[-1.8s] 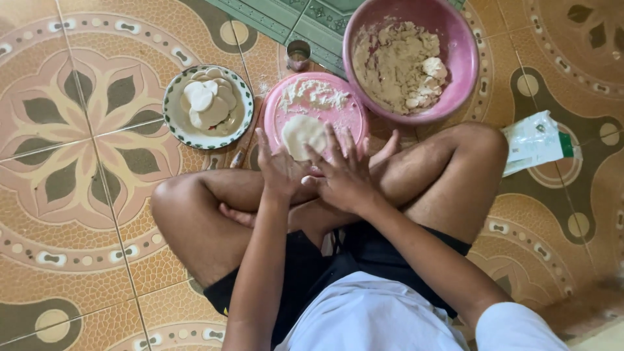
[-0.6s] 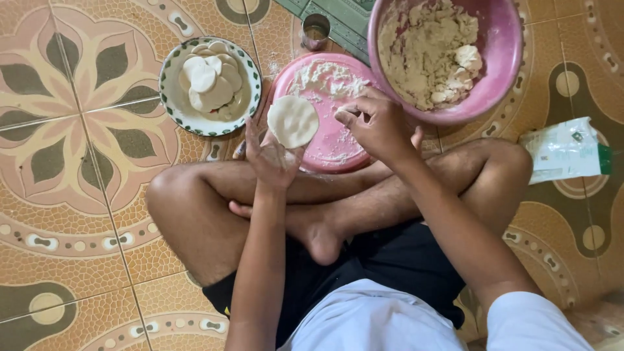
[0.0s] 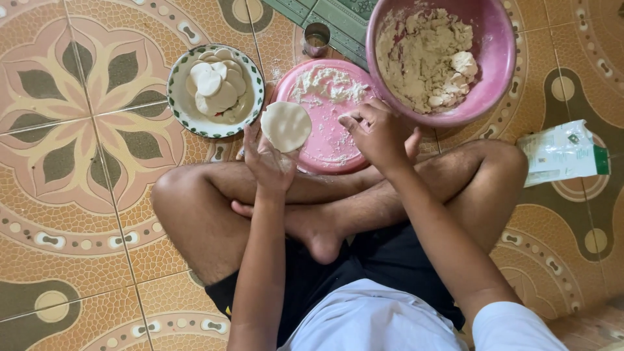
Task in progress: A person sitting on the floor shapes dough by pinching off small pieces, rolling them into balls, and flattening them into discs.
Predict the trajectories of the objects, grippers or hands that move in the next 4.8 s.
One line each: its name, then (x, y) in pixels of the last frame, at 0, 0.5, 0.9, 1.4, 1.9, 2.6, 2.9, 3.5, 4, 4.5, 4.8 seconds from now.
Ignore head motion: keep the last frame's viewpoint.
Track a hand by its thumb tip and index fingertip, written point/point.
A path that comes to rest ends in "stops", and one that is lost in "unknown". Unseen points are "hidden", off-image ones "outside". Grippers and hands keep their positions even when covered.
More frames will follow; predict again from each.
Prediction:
flattened piece of white dough: (286, 126) (284, 124) (283, 127) (287, 128) (289, 127) (308, 133) (319, 138) (342, 144) (340, 150) (332, 141) (330, 143)
left hand: (241, 127)/(272, 107) (244, 127)/(271, 108) (242, 121)/(267, 106) (260, 129)/(270, 108) (243, 120)/(271, 104) (260, 129)/(298, 115) (265, 133)/(320, 119) (333, 134)/(309, 122) (331, 151)/(326, 142) (292, 151)/(284, 139) (257, 158)/(246, 161)
right hand: (340, 120)/(351, 120) (321, 170)/(324, 135) (323, 173)/(324, 139) (332, 173)/(337, 144) (328, 162)/(339, 131) (317, 159)/(326, 115) (306, 166)/(321, 117) (354, 131)/(354, 126) (350, 140)/(349, 136) (342, 139)/(348, 130) (343, 137)/(351, 135)

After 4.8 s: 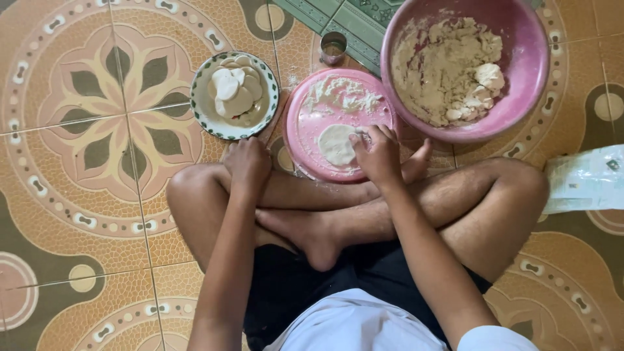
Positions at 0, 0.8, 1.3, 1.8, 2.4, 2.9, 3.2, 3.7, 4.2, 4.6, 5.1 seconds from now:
small wooden rolling pin: (267, 134) (339, 134) (334, 135) (335, 151) (330, 131) (327, 119) (329, 131) (332, 139) (334, 160) (336, 164) (343, 170)
left hand: (268, 152)/(259, 154) (303, 150)/(310, 138) (328, 126)/(314, 102) (330, 143)/(311, 118) (329, 116)/(308, 94) (325, 104)/(305, 80) (328, 115)/(309, 90) (330, 117)/(311, 94) (334, 149)/(319, 124) (336, 148)/(323, 123) (338, 169)/(331, 140)
right hand: (351, 137)/(360, 135) (370, 121)/(375, 109) (342, 116)/(351, 88) (342, 140)/(356, 111) (333, 118)/(352, 89) (329, 107)/(340, 76) (334, 122)/(341, 87) (333, 124)/(345, 93) (338, 157)/(346, 122) (345, 154)/(350, 118) (361, 157)/(360, 132)

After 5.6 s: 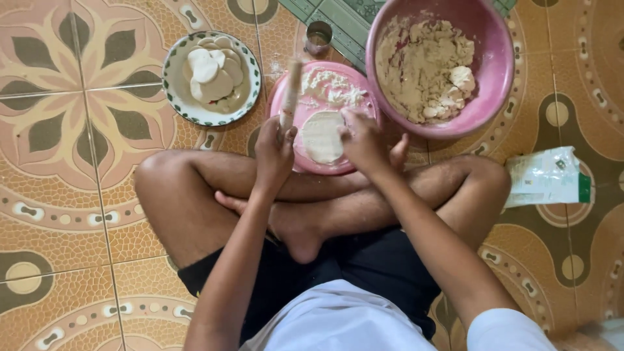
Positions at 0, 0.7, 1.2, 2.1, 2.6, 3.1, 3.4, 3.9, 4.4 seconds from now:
right hand: (336, 128)/(341, 116) (317, 122)/(320, 107) (319, 121)/(324, 118) (319, 124)/(322, 124) (313, 130)/(325, 123) (309, 130)/(309, 121) (311, 132)/(310, 123) (311, 137)/(313, 124) (320, 139)/(320, 127)

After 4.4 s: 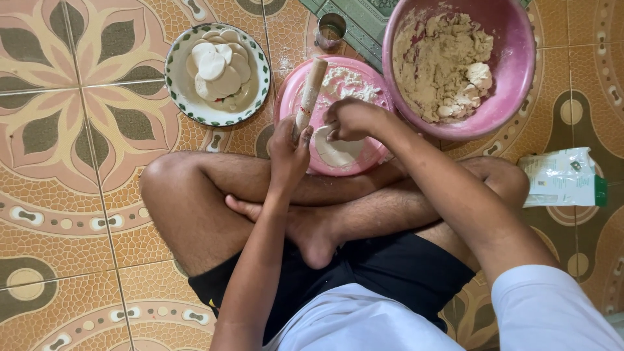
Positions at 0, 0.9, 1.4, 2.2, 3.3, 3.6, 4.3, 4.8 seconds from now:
flattened piece of white dough: (338, 146) (340, 149) (336, 135) (345, 129) stops
small wooden rolling pin: (309, 100) (308, 100) (299, 97) (326, 107) (332, 111) (333, 125) (345, 170) (305, 95)
left hand: (316, 128)/(305, 126) (316, 128)/(305, 126) (308, 126)/(300, 123) (319, 133)/(310, 121) (325, 98)/(306, 68) (331, 104)/(317, 72) (341, 172)/(334, 134) (287, 129)/(285, 115)
right hand: (332, 142)/(331, 129) (330, 144)/(329, 132) (339, 128)/(336, 122) (371, 123)/(371, 118) (339, 98)/(355, 68) (336, 113)/(349, 74) (356, 156)/(362, 125) (397, 121)/(404, 94)

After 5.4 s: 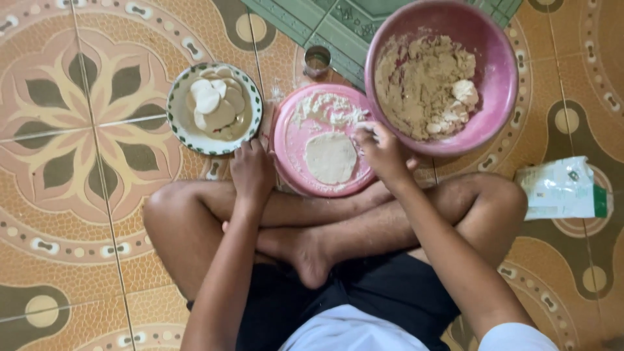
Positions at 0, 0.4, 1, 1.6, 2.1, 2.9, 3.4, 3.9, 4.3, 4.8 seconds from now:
small wooden rolling pin: (267, 125) (255, 149) stops
round metal cutter: (316, 61) (316, 61) (328, 119) (326, 163) (327, 160) (324, 158) (356, 139) (320, 69) (311, 60) (306, 53)
left hand: (272, 157)/(259, 150) (283, 147)/(274, 137) (286, 146)/(277, 135) (310, 157)/(308, 149) (313, 158)/(314, 150) (314, 153)/(315, 156) (299, 150)/(298, 147) (307, 148)/(303, 143) (304, 152)/(296, 140) (308, 152)/(290, 130)
right hand: (355, 129)/(358, 123) (306, 81)/(327, 49) (320, 138)/(334, 94) (317, 177)/(327, 143) (322, 177)/(336, 140) (320, 175)/(331, 143) (342, 155)/(371, 119) (312, 86)/(334, 52) (303, 74)/(322, 42) (337, 152)/(337, 131)

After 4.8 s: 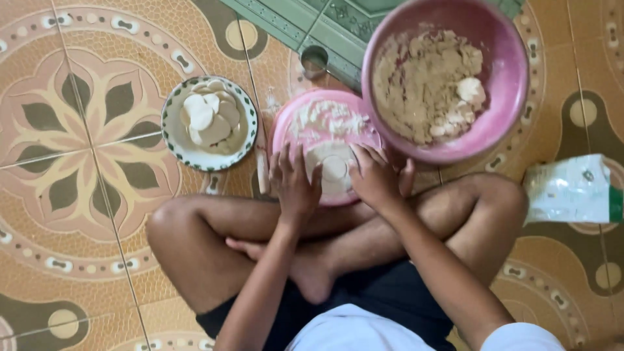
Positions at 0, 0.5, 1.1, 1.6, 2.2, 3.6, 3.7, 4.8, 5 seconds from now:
flattened piece of white dough: (331, 168) (331, 168) (334, 180) (334, 184) (342, 190) (360, 187) (366, 186) (367, 190) (365, 194)
left hand: (321, 166)/(302, 146) (323, 167)/(315, 160) (321, 161)/(319, 158) (323, 164)/(322, 157) (327, 176)/(327, 169) (357, 195)/(360, 183) (360, 198)/(363, 186) (371, 211)/(374, 192) (339, 196)/(340, 183)
right hand: (349, 165)/(349, 144) (346, 161)/(352, 150) (343, 163)/(345, 158) (342, 167)/(341, 162) (349, 181)/(349, 164) (364, 173)/(365, 168) (356, 177)/(362, 172) (374, 172)/(375, 168) (373, 175)/(388, 171)

